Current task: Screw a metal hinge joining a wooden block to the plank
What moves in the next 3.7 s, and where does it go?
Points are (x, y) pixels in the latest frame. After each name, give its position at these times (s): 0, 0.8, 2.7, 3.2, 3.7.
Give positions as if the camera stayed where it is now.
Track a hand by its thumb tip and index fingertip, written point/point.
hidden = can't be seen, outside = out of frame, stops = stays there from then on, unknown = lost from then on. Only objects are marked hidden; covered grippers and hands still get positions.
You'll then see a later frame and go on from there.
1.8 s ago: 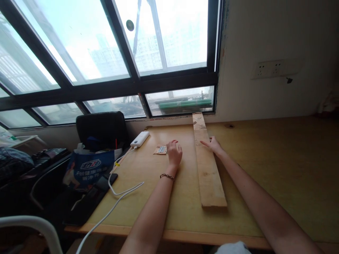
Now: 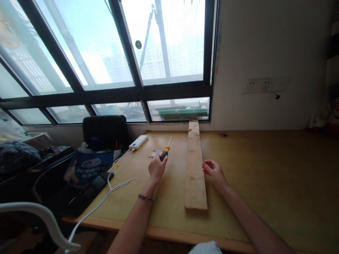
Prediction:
long wooden plank: (195, 166) (195, 166) (149, 154) (139, 155) (138, 158)
left hand: (166, 156)/(162, 159) (169, 161)/(164, 162) (142, 152)/(144, 156) (133, 154)/(134, 156) (130, 155)/(131, 159)
right hand: (203, 163)/(204, 164) (201, 166)/(201, 165) (195, 169)/(194, 165) stops

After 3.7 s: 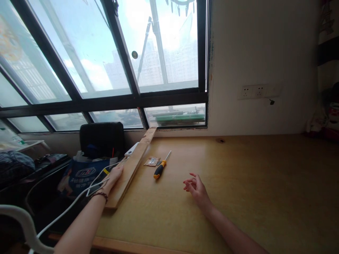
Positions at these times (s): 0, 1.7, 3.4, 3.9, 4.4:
left hand: (124, 164)/(125, 168) (200, 170)/(202, 167) stops
right hand: (187, 181)/(189, 175) (192, 177)/(194, 166) stops

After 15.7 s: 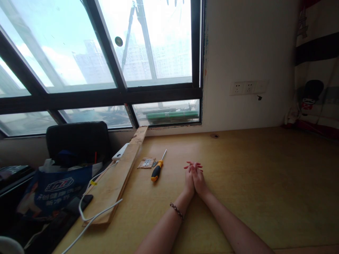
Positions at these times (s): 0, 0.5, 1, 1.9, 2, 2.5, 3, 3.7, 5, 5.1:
yellow and black screwdriver: (158, 167) (158, 167) (158, 167) (160, 164) (160, 165) (169, 163) (189, 175) (237, 157) (239, 162) (238, 162)

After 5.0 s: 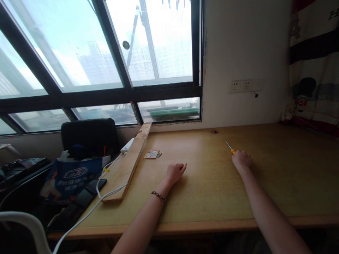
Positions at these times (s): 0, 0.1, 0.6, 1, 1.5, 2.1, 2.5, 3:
small metal screw: hidden hidden hidden hidden hidden (163, 156) (165, 156) (189, 159)
left hand: (186, 164)/(181, 173) (186, 164)/(181, 173) (185, 163)/(182, 172) (163, 155)/(163, 155) (161, 155)/(160, 155) (162, 156)/(161, 158) (166, 156)/(165, 158) (191, 160)/(190, 162)
right hand: (233, 154)/(237, 154) (233, 154)/(237, 154) (231, 152)/(236, 151) (197, 155)/(196, 156) (192, 161)/(192, 163) (192, 161)/(192, 164) (192, 161)/(192, 163) (189, 159)/(186, 159)

